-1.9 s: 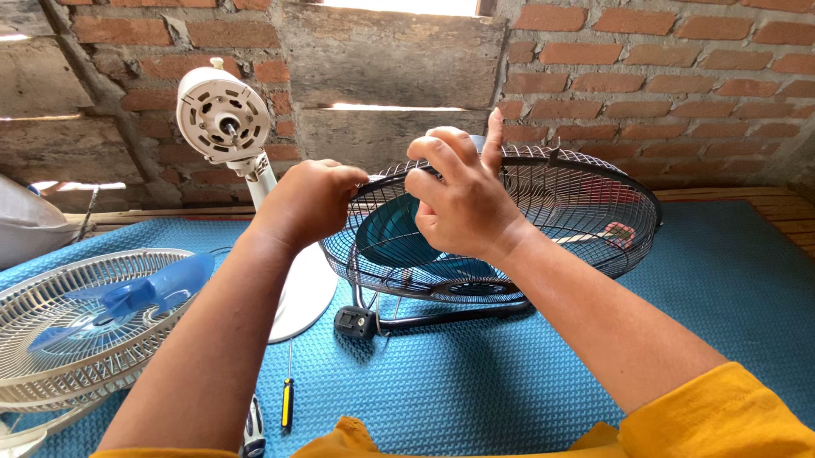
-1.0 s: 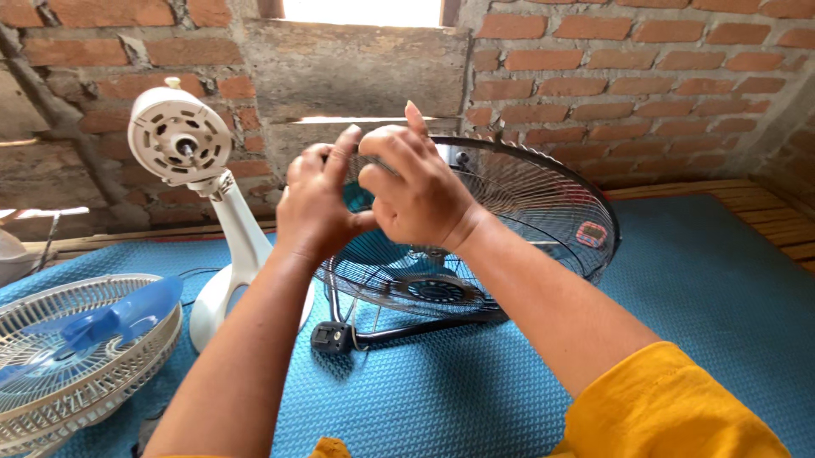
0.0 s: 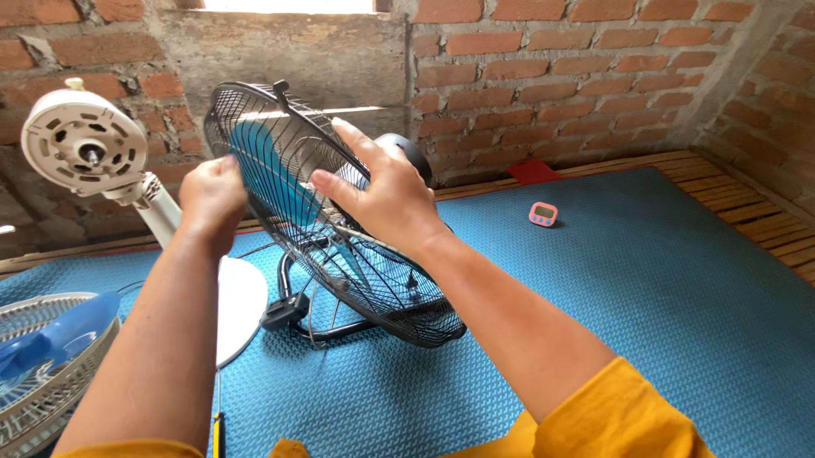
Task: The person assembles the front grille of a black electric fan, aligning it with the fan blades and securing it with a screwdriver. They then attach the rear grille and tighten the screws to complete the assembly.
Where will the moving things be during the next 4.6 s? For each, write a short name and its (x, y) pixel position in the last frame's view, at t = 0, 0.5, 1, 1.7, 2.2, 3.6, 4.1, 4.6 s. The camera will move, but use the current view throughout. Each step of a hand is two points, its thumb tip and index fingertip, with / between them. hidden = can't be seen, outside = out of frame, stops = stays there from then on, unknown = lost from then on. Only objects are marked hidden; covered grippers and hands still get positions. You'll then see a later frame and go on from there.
black electric fan with wire grille: (337, 219) (345, 226) (355, 220) (356, 227) (359, 227) (352, 213) (358, 203) (356, 199)
left hand: (236, 152)/(246, 167) (343, 123)/(243, 101) (359, 147)/(274, 106) (371, 178)/(281, 121) (367, 193)/(289, 116) (368, 141)/(283, 102) (371, 120)/(283, 77) (376, 121)/(280, 72)
right hand: (317, 184)/(342, 122) (352, 153)/(342, 125) (373, 141)/(362, 119) (394, 159)/(379, 138) (410, 158)/(386, 126) (482, 166)/(503, 197) (482, 135)/(507, 174) (495, 159)/(508, 176)

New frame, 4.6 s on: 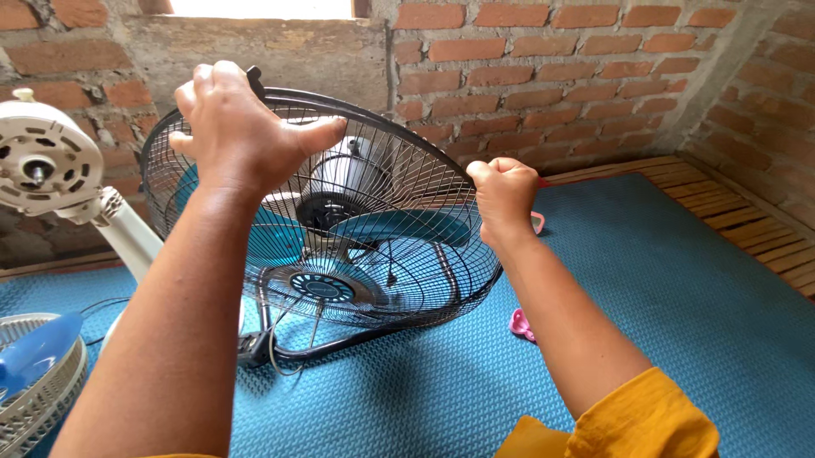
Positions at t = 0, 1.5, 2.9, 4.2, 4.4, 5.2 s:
left hand: (342, 133)/(235, 80) (306, 93)/(219, 77) (480, 160)/(444, 137) (465, 224)/(487, 173) (482, 232)/(492, 206) (478, 251)/(465, 164)
right hand: (474, 169)/(487, 188) (489, 173)/(496, 191) (515, 246)/(496, 265) (480, 247)/(495, 240) stops

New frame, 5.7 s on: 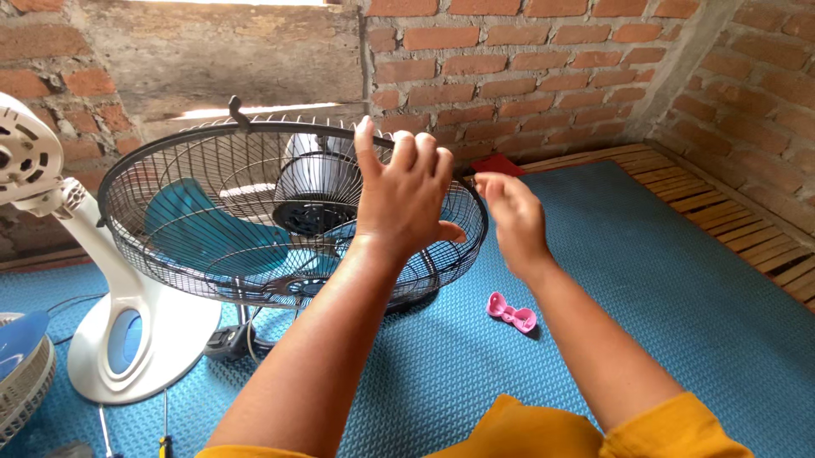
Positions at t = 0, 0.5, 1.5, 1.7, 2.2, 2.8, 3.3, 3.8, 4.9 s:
black electric fan with wire grille: (295, 219) (298, 224) (306, 267) (291, 258) (289, 256) (285, 248) (280, 253) (298, 254) (306, 226)
yellow and black screwdriver: (166, 440) (166, 440) (166, 440) (166, 440) (166, 440) (163, 360) (159, 245) (271, 218) (464, 153)
left hand: (463, 236)/(427, 159) (452, 237)/(434, 151) (256, 241)/(216, 153) (192, 294)/(124, 216) (176, 396)/(153, 390) (187, 438)/(188, 432) (188, 264)/(193, 254) (229, 226)/(233, 194) (375, 120)/(319, 111)
right hand: (492, 183)/(479, 178) (459, 154)/(470, 176) (226, 234)/(247, 168) (214, 232)/(215, 177) (208, 236)/(192, 192) (209, 246)/(198, 203) (179, 286)/(191, 221) (294, 222)/(287, 219) (421, 163)/(448, 141)

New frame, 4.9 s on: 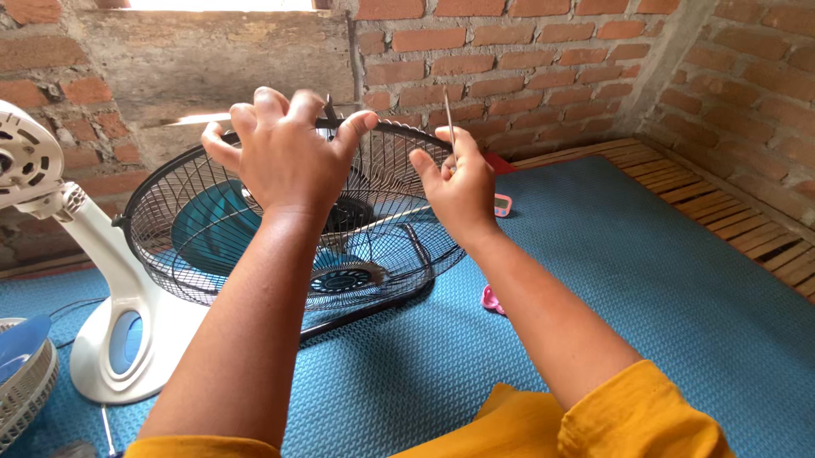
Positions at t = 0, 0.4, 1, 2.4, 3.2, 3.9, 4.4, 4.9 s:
black electric fan with wire grille: (306, 219) (312, 221) (300, 216) (290, 210) (296, 207) (300, 213) (305, 218) (301, 222)
yellow and black screwdriver: (452, 142) (452, 120) (505, 155) (507, 227) (491, 149) (494, 160) (527, 178) (515, 202)
left hand: (367, 114)/(315, 109) (412, 150)/(381, 113) (420, 140)/(377, 134) (402, 119)/(362, 108) (398, 112)/(356, 111) (415, 125)/(370, 123) (428, 137)/(385, 135) (432, 137)/(393, 136)
right hand: (413, 156)/(439, 134) (419, 145)/(436, 126) (516, 164)/(509, 164) (490, 203)/(490, 212) (508, 156)/(484, 151) (527, 156)/(526, 156) (508, 184)/(518, 194) (498, 183)/(497, 198)

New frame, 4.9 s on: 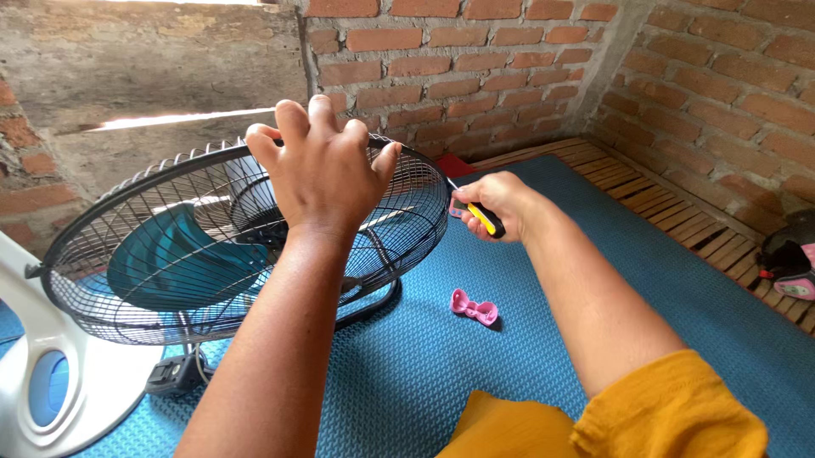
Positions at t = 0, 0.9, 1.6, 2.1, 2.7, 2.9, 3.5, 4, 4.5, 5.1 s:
black electric fan with wire grille: (247, 242) (226, 225) (230, 211) (233, 208) (229, 212) (231, 214) (228, 211) stops
yellow and black screwdriver: (478, 211) (438, 168) hidden hidden hidden hidden hidden (403, 143) (420, 155) (420, 150)
left hand: (391, 145)/(349, 144) (261, 130)/(217, 112) (257, 96)/(211, 82) (267, 96)/(221, 82) (267, 97)/(219, 81) (261, 98)/(215, 82) (260, 95)/(212, 81) (270, 92)/(220, 73) (280, 88)/(229, 71) (267, 97)/(232, 95)
right hand: (459, 190)/(459, 205) (443, 178)/(435, 183) (414, 147)/(406, 166) (390, 153)/(407, 161) (395, 149)/(408, 165) (413, 133)/(410, 156) (371, 126)/(407, 157) (390, 129)/(404, 156) (403, 132)/(413, 156) (403, 128)/(412, 154)

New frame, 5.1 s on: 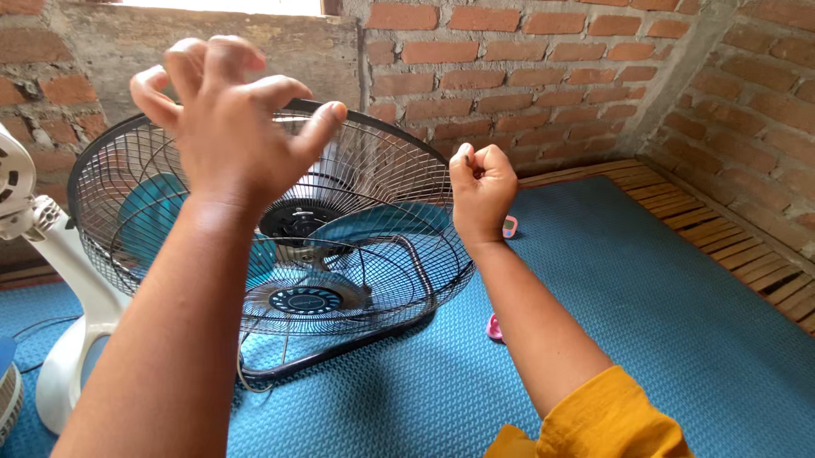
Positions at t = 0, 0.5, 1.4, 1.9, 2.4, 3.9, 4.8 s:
black electric fan with wire grille: (278, 224) (276, 221) (270, 225) (282, 231) (279, 235) (276, 253) (280, 254)
yellow and black screwdriver: (476, 170) hidden hidden (503, 212) (493, 208) (495, 241) (454, 237)
left hand: (330, 112)/(297, 108) (434, 142)/(396, 150) (430, 144)/(402, 150) (416, 147)/(397, 163) (433, 151)/(409, 158) (424, 259)/(395, 157) (386, 283)/(355, 214)
right hand: (461, 147)/(467, 174) (450, 168)/(468, 199) (468, 154)/(466, 190) (493, 141)/(492, 180) (452, 195)/(459, 198) (458, 196)/(458, 198) (377, 172)/(391, 188)

